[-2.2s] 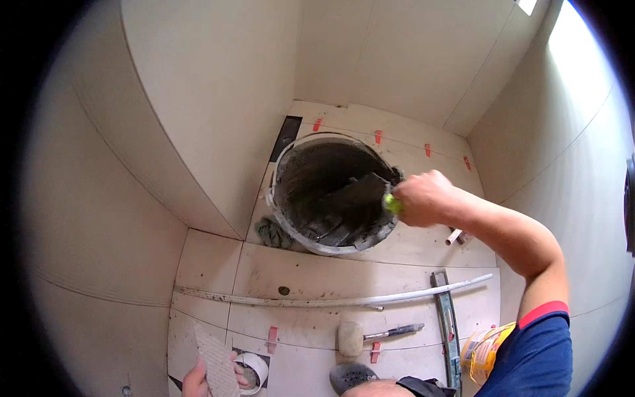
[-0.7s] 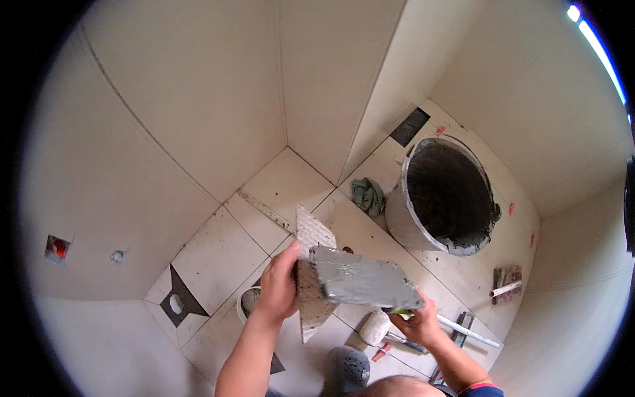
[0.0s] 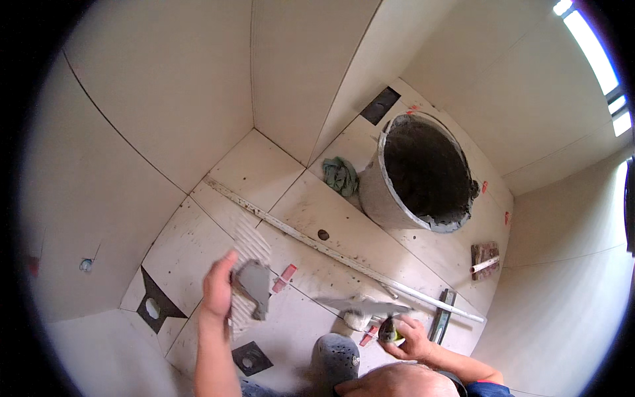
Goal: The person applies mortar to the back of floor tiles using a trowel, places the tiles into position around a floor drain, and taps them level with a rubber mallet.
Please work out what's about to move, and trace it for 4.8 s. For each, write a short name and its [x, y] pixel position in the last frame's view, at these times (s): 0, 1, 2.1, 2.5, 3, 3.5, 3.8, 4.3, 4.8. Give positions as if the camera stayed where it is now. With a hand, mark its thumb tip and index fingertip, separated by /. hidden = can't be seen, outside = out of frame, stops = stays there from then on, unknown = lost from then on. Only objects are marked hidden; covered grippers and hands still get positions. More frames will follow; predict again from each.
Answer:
trowel with green handle: [369, 309] [368, 248] [351, 276] [353, 277] [347, 293] [347, 250] [338, 258] [360, 238] [350, 211]
trapezoid cut tile piece: [249, 280] [251, 283] [246, 273] [257, 266] [243, 259] [273, 280] [284, 281] [277, 282] [301, 295]
left hand: [229, 252]/[248, 254] [226, 261]/[245, 258] [215, 248]/[235, 241] [227, 249]/[250, 248] [213, 243]/[236, 238] [249, 261]/[262, 280] [261, 265]/[289, 264] [251, 262]/[290, 269] [277, 269]/[312, 281]
right hand: [381, 342]/[384, 327] [389, 254]/[401, 265] [367, 295]/[370, 281] [400, 310]/[384, 317] [392, 324]/[399, 334] [387, 302]/[407, 295] [396, 288]/[392, 306] [404, 286]/[417, 293] [402, 260]/[421, 250]

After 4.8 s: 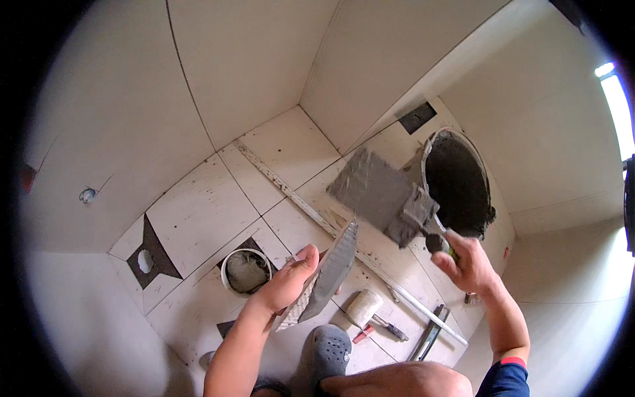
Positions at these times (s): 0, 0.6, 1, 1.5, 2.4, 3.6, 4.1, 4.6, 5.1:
trowel with green handle: [392, 205] [394, 222] [359, 279] [347, 282] [336, 304] [329, 302] [324, 308] [330, 301] [348, 282]
trapezoid cut tile piece: [325, 277] [309, 271] [287, 241] [295, 240] [259, 218] [251, 227] [247, 230] [254, 230] [267, 237]
left hand: [309, 245]/[338, 265] [293, 237]/[335, 255] [262, 219]/[300, 223] [283, 237]/[300, 219] [238, 223]/[263, 197] [213, 212]/[246, 192] [211, 213]/[244, 194] [218, 210]/[254, 196] [239, 214]/[269, 205]
right hand: [432, 260]/[447, 255] [425, 274]/[432, 281] [416, 301]/[401, 325] [406, 301]/[390, 329] [392, 320]/[370, 341] [387, 325]/[371, 344] [379, 335]/[361, 342] [381, 340]/[378, 339] [388, 337]/[402, 325]

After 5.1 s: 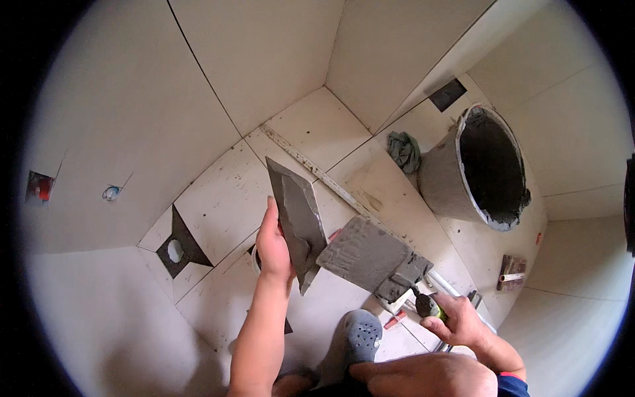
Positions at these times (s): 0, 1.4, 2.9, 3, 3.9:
trowel with green handle: [382, 265] [523, 242] stops
trapezoid cut tile piece: [298, 220] [186, 244] [194, 242] stops
white rubber mallet: [399, 301] [399, 301] [399, 301] [402, 298] [107, 309]
left hand: [268, 198]/[299, 187] [184, 230]/[180, 235] [192, 229]/[172, 229] [190, 230]/[170, 228] [211, 252]/[179, 225]
right hand: [420, 324]/[434, 312] [473, 266]/[476, 252] [422, 311]/[427, 295] [422, 311]/[426, 295] [260, 294]/[262, 290]

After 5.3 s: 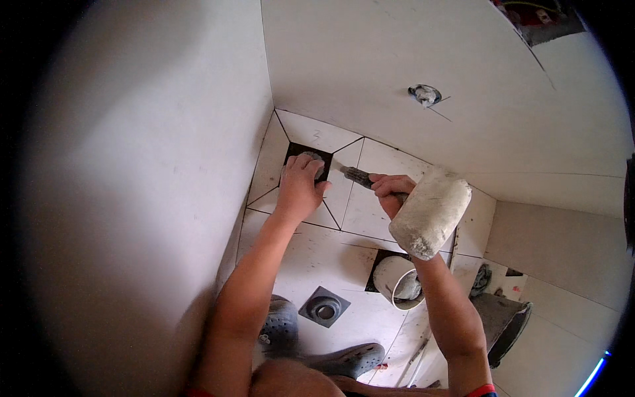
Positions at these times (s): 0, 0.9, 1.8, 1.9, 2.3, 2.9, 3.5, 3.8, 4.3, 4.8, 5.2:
white rubber mallet: [415, 203] [407, 220] [403, 224] [400, 221] [398, 223] [396, 226] [394, 233] [385, 257] [381, 259] stops
left hand: [329, 189]/[323, 163] [327, 190]/[324, 178] [327, 191]/[325, 179] [327, 191]/[325, 179] [328, 190]/[324, 179] [335, 175]/[321, 180] [332, 168]/[333, 153] [324, 179]/[339, 159] [329, 199]/[325, 183] [331, 200]/[324, 183] [338, 201]/[331, 176]
right hand: [380, 191]/[382, 193] [368, 215]/[369, 214] [372, 211]/[370, 210] [370, 210]/[369, 209] [368, 210]/[368, 209] [365, 205]/[366, 204] [365, 214]/[363, 212] [361, 237]/[359, 234] [357, 227]/[351, 223] stops

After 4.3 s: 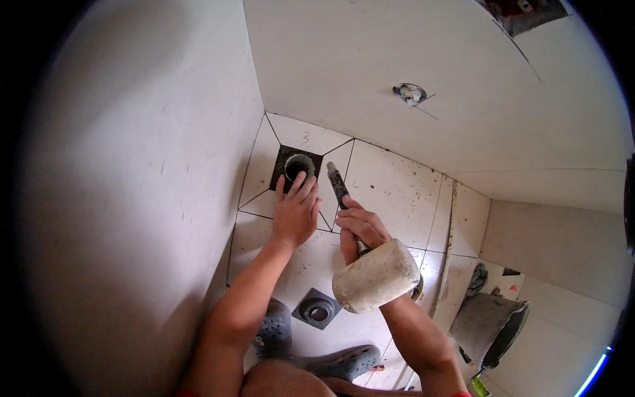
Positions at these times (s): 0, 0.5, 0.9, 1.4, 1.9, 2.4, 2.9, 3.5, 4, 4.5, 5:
white rubber mallet: [368, 259] [365, 256] [367, 258] [379, 267] [429, 289] [499, 351] [481, 361] [481, 367] [479, 363] [447, 356] [429, 356]
left hand: [319, 201]/[315, 186] [321, 202]/[314, 186] [329, 203]/[321, 179] [333, 204]/[322, 173] [336, 206]/[322, 172] [376, 202]/[366, 168] [359, 222]/[358, 193] [321, 188]/[310, 166] [321, 190]/[310, 164] [342, 211]/[338, 172] [364, 200]/[347, 159]
right hand: [345, 228]/[339, 224] [341, 229]/[336, 226] [344, 230]/[339, 227] [359, 239]/[354, 236] [412, 260]/[411, 257] [483, 330]/[480, 331] [470, 342]/[466, 345] [470, 348]/[464, 350] [462, 349]/[459, 349] [424, 364]/[428, 357] [408, 372]/[413, 360]

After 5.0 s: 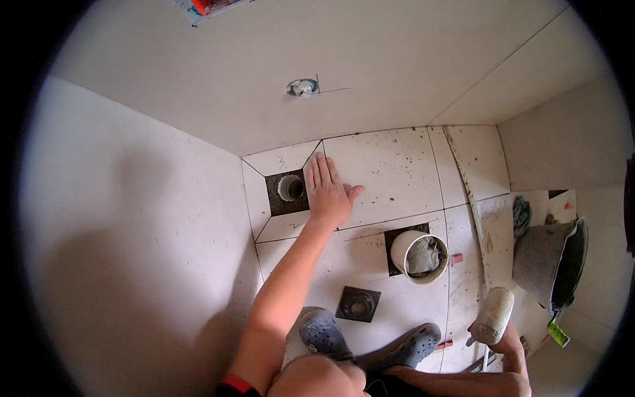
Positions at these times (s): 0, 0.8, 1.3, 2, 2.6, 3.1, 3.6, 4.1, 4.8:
trowel with green handle: [557, 331] [557, 331] [557, 331] [557, 331] [557, 331] [554, 320] [577, 289] [547, 283] [580, 280]
trapezoid cut tile piece marked 2: [286, 226] [286, 226] [286, 226] [299, 225] [292, 216] [430, 207] [570, 289] [487, 262] [554, 295]
white rubber mallet: [490, 319] [488, 317] [476, 311] [467, 314] stops
left hand: [361, 188]/[328, 160] [354, 174]/[320, 153] [312, 217]/[308, 202] [297, 212]/[293, 210] [281, 197]/[278, 191] [386, 152]/[397, 182] [533, 232]/[525, 253] [451, 228]/[448, 223] [513, 243]/[512, 250]
right hand: [473, 342]/[476, 327] [472, 339]/[475, 324] [466, 322]/[466, 320] [462, 322]/[464, 318] [491, 324]/[497, 324] [544, 329]/[545, 328] [560, 316]/[558, 318] [540, 261]/[538, 267] [569, 307]/[560, 312]

